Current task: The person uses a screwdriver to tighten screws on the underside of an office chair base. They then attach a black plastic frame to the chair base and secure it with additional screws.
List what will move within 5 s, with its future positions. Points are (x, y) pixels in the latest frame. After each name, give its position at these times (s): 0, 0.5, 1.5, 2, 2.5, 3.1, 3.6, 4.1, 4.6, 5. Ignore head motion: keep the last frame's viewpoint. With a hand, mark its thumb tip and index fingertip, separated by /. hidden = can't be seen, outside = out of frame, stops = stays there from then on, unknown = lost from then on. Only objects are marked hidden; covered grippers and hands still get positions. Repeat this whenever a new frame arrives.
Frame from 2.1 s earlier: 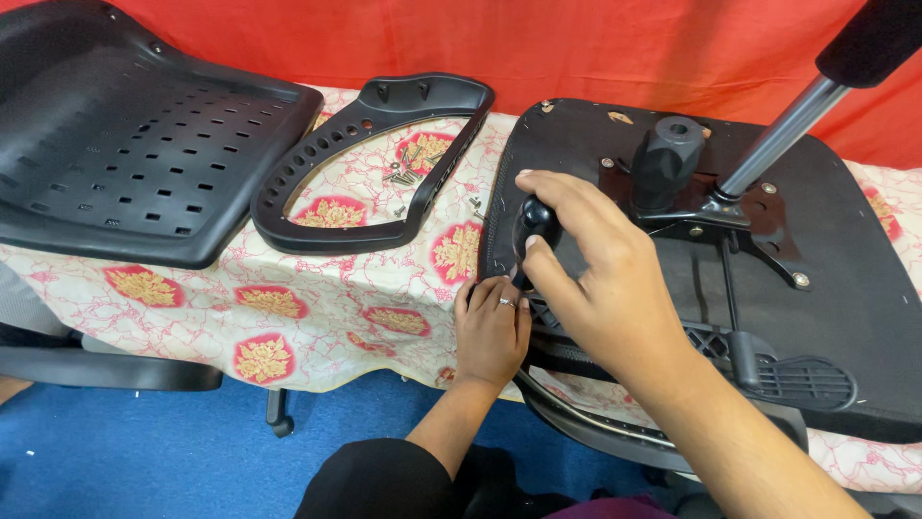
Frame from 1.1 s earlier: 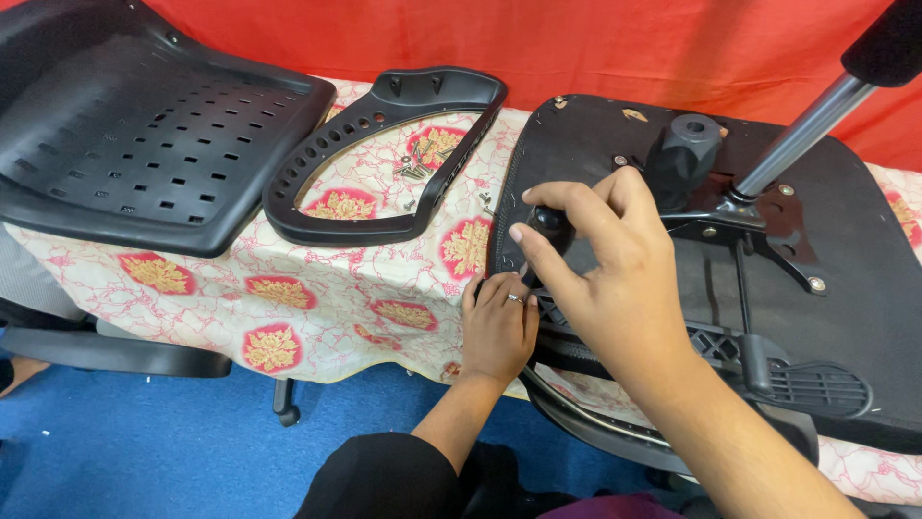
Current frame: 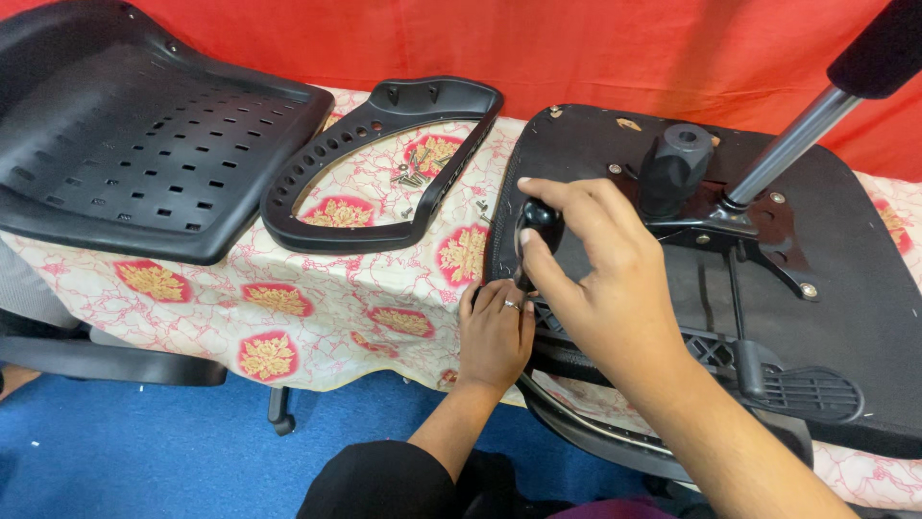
black-handled screwdriver: (536, 234) (533, 238) (532, 243) (517, 241) (530, 236) (539, 234) (546, 231) (548, 232) (542, 233) (542, 226)
right hand: (529, 239)/(530, 188) (531, 246)/(528, 194) (510, 244)/(527, 202) (504, 250)/(509, 206) (524, 243)/(529, 193) (532, 241)/(537, 194) (543, 244)/(554, 198) (522, 238)/(545, 193) (520, 240)/(543, 194) (534, 233)/(543, 186)

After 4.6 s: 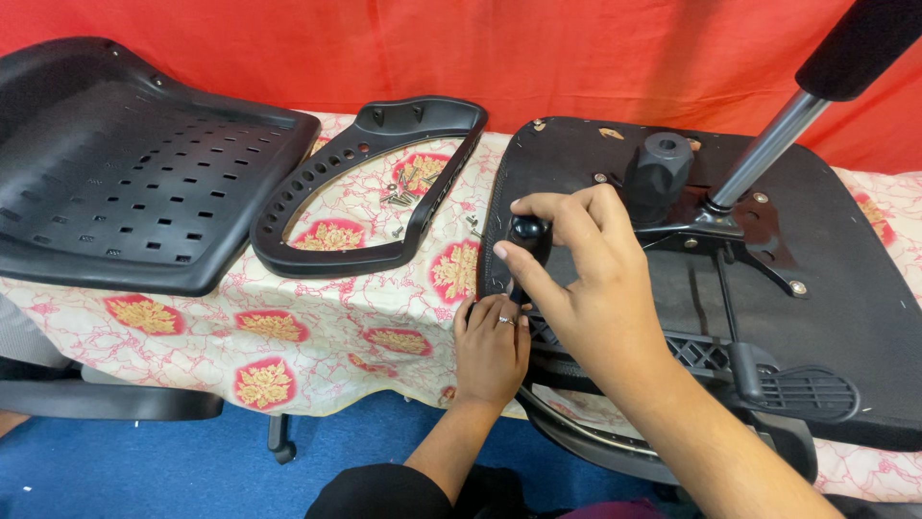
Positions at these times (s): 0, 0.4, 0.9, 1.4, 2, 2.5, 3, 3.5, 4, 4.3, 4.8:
right hand: (507, 254)/(526, 208) (520, 247)/(525, 201) (525, 252)/(524, 205) (532, 256)/(531, 214) (519, 254)/(514, 203) (520, 271)/(515, 212) (500, 265)/(510, 213) (501, 258)/(514, 216) (500, 258)/(515, 217) (525, 264)/(520, 206) (521, 263)/(522, 206)

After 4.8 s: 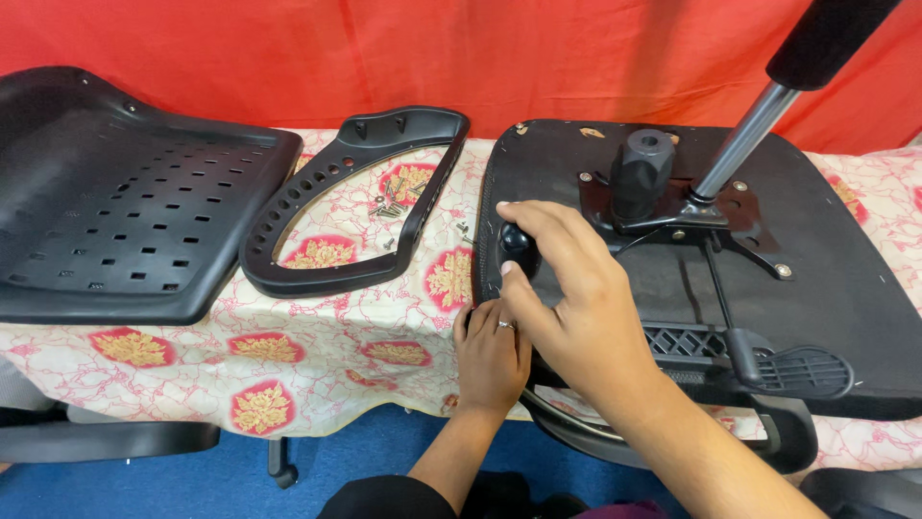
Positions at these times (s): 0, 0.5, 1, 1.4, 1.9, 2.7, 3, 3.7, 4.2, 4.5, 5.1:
black-handled screwdriver: (516, 252) (526, 254) (517, 273) (527, 272) (529, 274) (532, 268) (533, 268) (548, 260) (536, 261) (525, 270) (533, 268)
left hand: (526, 326)/(515, 303) (524, 330)/(514, 310) (526, 332)/(517, 312) (525, 334)/(521, 311) (526, 332)/(522, 310) (523, 330)/(514, 318) (525, 332)/(516, 317) (519, 331)/(509, 324) (522, 334)/(513, 313) (522, 332)/(512, 318) (520, 332)/(510, 324)
right hand: (509, 270)/(507, 213) (513, 271)/(516, 212) (505, 290)/(504, 234) (504, 290)/(509, 236) (515, 296)/(514, 238) (518, 285)/(516, 227) (523, 290)/(520, 230) (535, 280)/(536, 224) (532, 280)/(527, 209) (508, 289)/(510, 238) (516, 282)/(523, 230)

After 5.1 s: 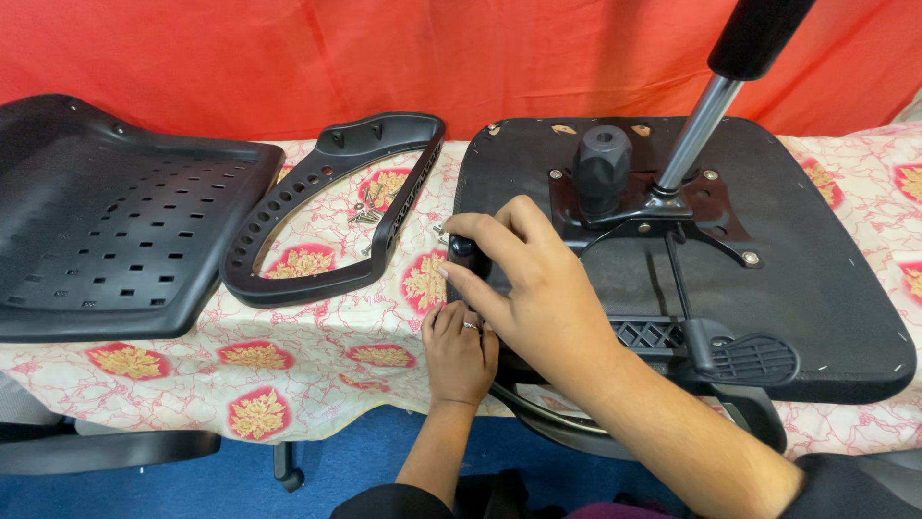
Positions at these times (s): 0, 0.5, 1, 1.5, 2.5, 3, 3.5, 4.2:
black-handled screwdriver: (465, 259) (478, 257) (487, 266) (483, 273) (474, 255) (479, 248) (486, 248) (486, 254)
left hand: (490, 324)/(480, 317) (518, 332)/(482, 308) (510, 329)/(485, 312) (502, 326)/(481, 308) (489, 313)/(483, 305) stops
right hand: (451, 274)/(453, 224) (464, 276)/(470, 221) (480, 290)/(478, 233) (466, 292)/(464, 230) (475, 272)/(464, 208) (468, 268)/(466, 199) (469, 265)/(475, 200) (490, 273)/(487, 211)

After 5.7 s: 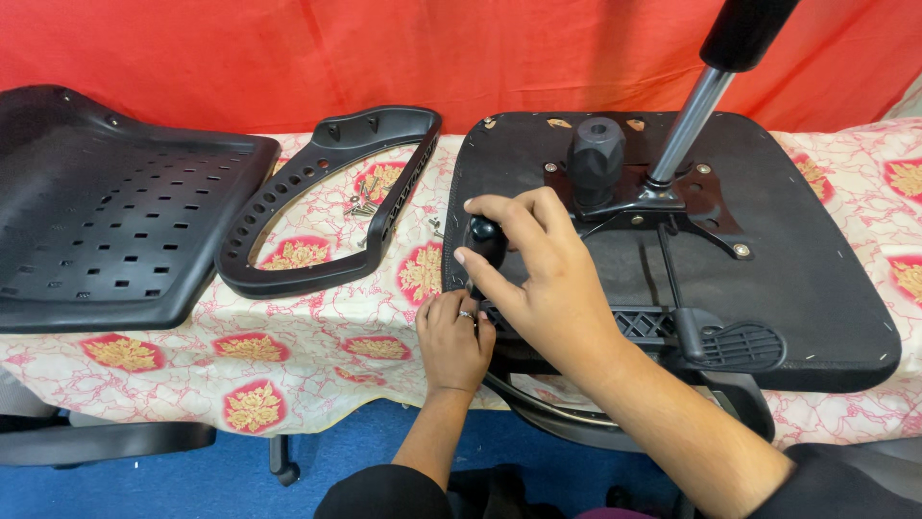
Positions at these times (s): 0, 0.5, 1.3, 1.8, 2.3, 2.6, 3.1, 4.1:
black-handled screwdriver: (483, 247) (483, 242) (497, 253) (485, 246) (479, 238) (481, 238) (477, 236) (458, 249)
right hand: (471, 263)/(476, 209) (474, 263)/(483, 203) (473, 262)/(478, 207) (470, 257)/(473, 210) (474, 253)/(468, 201) (480, 253)/(474, 198) (464, 246)/(470, 199) (445, 259)/(437, 216)

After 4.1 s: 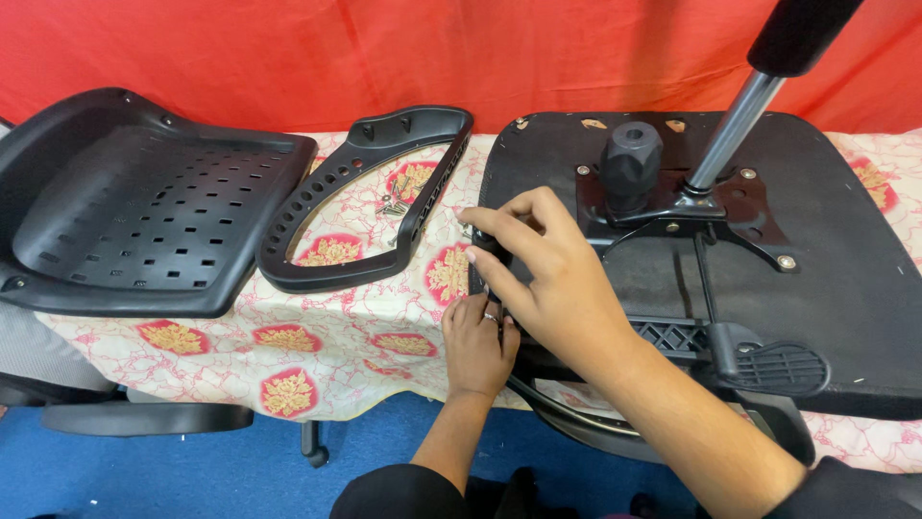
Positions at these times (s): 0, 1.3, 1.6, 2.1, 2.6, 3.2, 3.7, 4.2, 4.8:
black-handled screwdriver: (490, 251) (468, 241) (463, 232) (464, 231) (467, 235) (476, 229) (471, 227) (493, 228) (513, 237)
right hand: (476, 260)/(470, 217) (451, 248)/(457, 206) (461, 242)/(456, 195) (460, 236)/(458, 192) (451, 241)/(459, 198) (475, 236)/(476, 192) (465, 233)/(461, 193) (479, 225)/(489, 173) (496, 233)/(505, 196)

